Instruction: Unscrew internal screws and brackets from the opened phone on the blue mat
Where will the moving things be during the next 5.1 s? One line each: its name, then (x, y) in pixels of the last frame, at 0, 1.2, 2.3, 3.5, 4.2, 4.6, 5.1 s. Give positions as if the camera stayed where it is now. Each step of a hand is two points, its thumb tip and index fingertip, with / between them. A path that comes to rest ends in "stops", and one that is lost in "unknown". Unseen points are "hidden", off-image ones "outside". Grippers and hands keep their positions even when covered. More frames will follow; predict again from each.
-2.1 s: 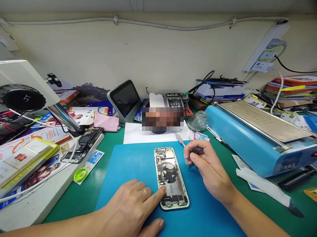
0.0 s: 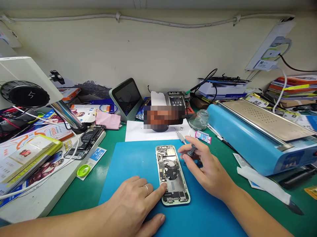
left hand: (162, 214)/(167, 188) (162, 215)/(167, 192) (162, 216)/(167, 191) (166, 230)/(177, 218) (170, 228)/(175, 195) (169, 226)/(173, 195) (169, 229)/(175, 210)
right hand: (186, 154)/(183, 137) (187, 157)/(189, 140) (184, 157)/(186, 139) (185, 156)/(186, 137) stops

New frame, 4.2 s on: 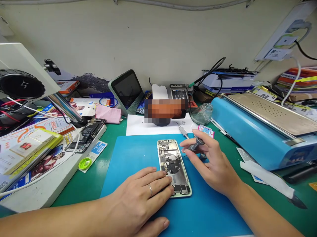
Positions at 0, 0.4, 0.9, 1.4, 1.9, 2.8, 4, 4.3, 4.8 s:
dark gray precision screwdriver: (194, 145) (193, 145) (194, 145) (195, 142) (196, 143) (223, 134) (218, 136) (216, 136) (211, 138)
left hand: (172, 220)/(177, 189) (171, 218)/(175, 188) (171, 221)/(177, 203) (170, 230)/(174, 216) outside/(175, 220) (167, 216)/(169, 209) (168, 217)/(171, 211) (168, 216)/(172, 204) (166, 215)/(171, 202)
right hand: (188, 150)/(189, 131) (188, 150)/(189, 131) (187, 149)/(189, 129) (189, 147)/(189, 127) (189, 148)/(189, 131) (208, 136)/(226, 118) (204, 138)/(218, 121) (203, 139)/(217, 122) (200, 140)/(210, 122)

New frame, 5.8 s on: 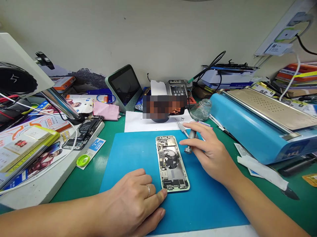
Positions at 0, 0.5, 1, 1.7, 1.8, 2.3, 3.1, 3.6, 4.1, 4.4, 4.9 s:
dark gray precision screwdriver: (191, 140) (186, 141) (182, 145) (179, 142) (179, 142) (179, 141) (178, 140) stops
silver precision screwdriver: (183, 129) (183, 129) (183, 129) (183, 129) (185, 133) (182, 135) stops
right hand: (192, 140)/(179, 144) (193, 146)/(180, 152) (192, 140)/(182, 143) (183, 144)/(187, 149) (182, 148)/(186, 149) (185, 153)/(182, 151) (183, 148)/(183, 151) (183, 148)/(184, 151) (182, 149)/(184, 150) (182, 149)/(184, 151) (187, 150)/(184, 151)

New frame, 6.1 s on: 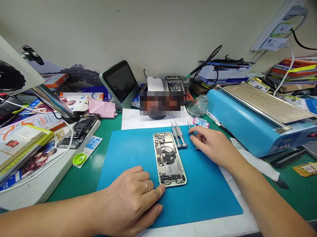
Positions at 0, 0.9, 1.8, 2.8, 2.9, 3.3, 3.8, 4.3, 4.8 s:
dark gray precision screwdriver: (192, 134) (183, 132) (184, 134) (184, 133) (183, 133) stops
right hand: (191, 135)/(188, 135) (188, 139)/(180, 133) (188, 145)/(184, 143) (186, 146)/(186, 146) (185, 146)/(184, 145) (182, 146)/(178, 146) (182, 145)/(178, 147) (183, 145)/(180, 147) (182, 146)/(181, 148)

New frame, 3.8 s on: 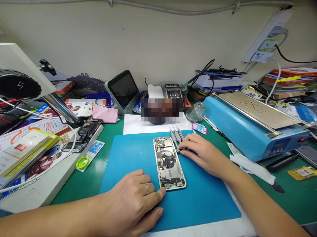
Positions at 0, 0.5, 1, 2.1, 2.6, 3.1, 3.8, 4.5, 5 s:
silver precision screwdriver: (178, 136) (178, 136) (178, 136) (178, 136) (178, 136) (178, 136) (178, 136) (179, 140) (205, 131)
dark gray precision screwdriver: (181, 135) (181, 135) (181, 135) (190, 139) (184, 139) stops
right hand: (181, 149)/(177, 151) (181, 149)/(179, 151) (181, 150)/(180, 152) (203, 132)/(189, 142) (200, 135)/(185, 140) (197, 133)/(184, 140) (186, 142)/(187, 149) (183, 147)/(185, 148) (222, 118)/(212, 126)

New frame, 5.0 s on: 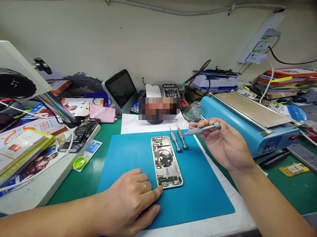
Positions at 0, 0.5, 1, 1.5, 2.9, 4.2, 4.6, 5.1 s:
silver precision screwdriver: (200, 130) (223, 130) (210, 128) (200, 140) (178, 169) (169, 176) (169, 171) (168, 171)
left hand: (159, 205)/(162, 197) (159, 205)/(163, 197) (158, 206)/(163, 195) (159, 205)/(160, 196) (158, 200)/(163, 185) (159, 202)/(163, 189) (158, 202)/(164, 186) (159, 202)/(164, 186)
right hand: (218, 117)/(207, 125) (209, 120)/(211, 113) (201, 124)/(201, 116) (197, 138)/(192, 127) (176, 172)/(182, 156) (174, 178)/(172, 164) (172, 173)/(172, 159) (174, 168)/(172, 157)

